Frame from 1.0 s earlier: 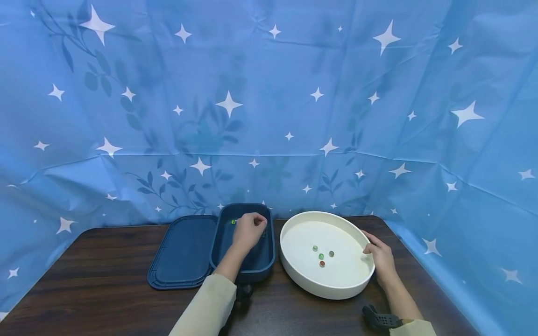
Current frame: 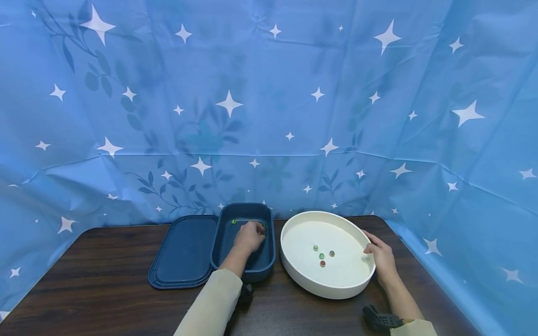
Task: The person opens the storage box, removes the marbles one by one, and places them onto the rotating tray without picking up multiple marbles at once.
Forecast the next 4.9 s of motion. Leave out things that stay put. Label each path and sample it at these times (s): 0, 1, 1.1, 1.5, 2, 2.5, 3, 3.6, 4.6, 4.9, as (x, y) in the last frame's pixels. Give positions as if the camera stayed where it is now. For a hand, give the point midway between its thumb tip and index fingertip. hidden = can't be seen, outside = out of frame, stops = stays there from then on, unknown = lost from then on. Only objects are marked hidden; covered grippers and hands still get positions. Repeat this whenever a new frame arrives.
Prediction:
pale green glass marble: hidden hidden hidden (270, 226) (283, 223) (299, 228) (307, 235) hidden (314, 243) (314, 243)
left hand: (269, 234) (271, 235) (271, 232) (275, 225) (288, 224) (304, 230) (312, 235) (314, 242) (313, 231) (294, 218)

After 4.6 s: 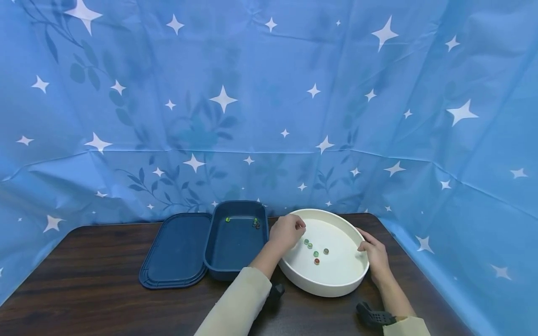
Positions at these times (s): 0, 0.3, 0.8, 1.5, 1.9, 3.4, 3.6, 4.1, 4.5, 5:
dark red glass marble: (257, 226) hidden hidden hidden hidden (277, 218) (285, 220) (301, 231) (305, 239) (305, 243)
left hand: (308, 229) (289, 217) (263, 219) (262, 227) (264, 232) (281, 219) (290, 221) (306, 234) (310, 241) (307, 244)

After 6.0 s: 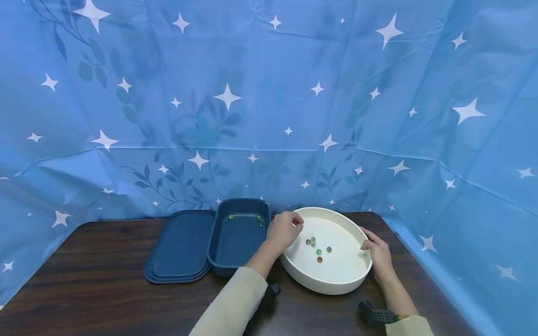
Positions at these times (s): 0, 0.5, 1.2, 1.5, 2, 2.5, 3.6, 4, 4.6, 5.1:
clear yellowish glass marble: (261, 225) hidden hidden hidden hidden hidden (280, 214) (292, 218) (301, 227) (303, 235)
left hand: (307, 224) (276, 209) (267, 222) (264, 225) (266, 228) (267, 232) (285, 214) (297, 219) (307, 230) (308, 236)

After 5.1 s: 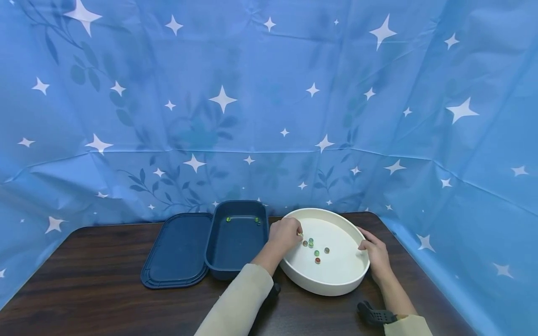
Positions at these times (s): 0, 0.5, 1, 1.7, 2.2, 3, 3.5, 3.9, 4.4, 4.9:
gray-green glass marble: (256, 218) (256, 218) (256, 218) hidden hidden hidden hidden (263, 223) (267, 217) (285, 218)
left hand: (306, 237) (305, 240) (306, 230) (271, 211) (262, 220) (264, 227) (264, 232) (267, 223) (272, 216) (290, 220)

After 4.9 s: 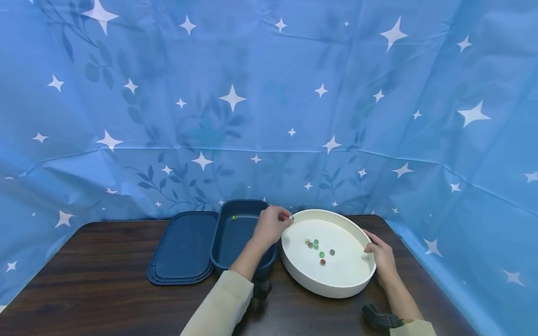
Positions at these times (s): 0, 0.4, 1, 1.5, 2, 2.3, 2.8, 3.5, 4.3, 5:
gray-green glass marble: (292, 218) (300, 230) (310, 243) (312, 247) stops
left hand: (296, 220) (305, 231) (315, 243) (315, 249) (315, 251) (315, 250) (315, 231) (273, 210) (266, 219) (269, 226)

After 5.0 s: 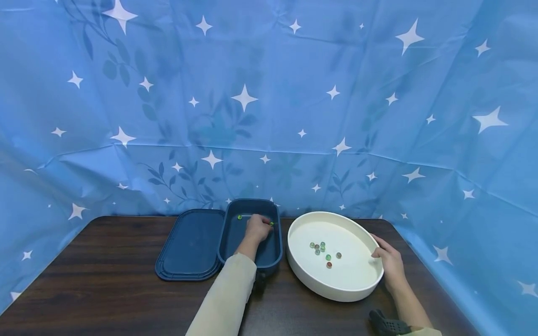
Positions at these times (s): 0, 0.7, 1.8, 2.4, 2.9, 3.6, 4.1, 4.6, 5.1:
yellow-green glass marble: (272, 223) hidden (305, 219) (324, 250) (325, 262) (324, 267) stops
left hand: (275, 226) (276, 231) (308, 221) (328, 253) (328, 266) (328, 260) (281, 222) (242, 212) (243, 217)

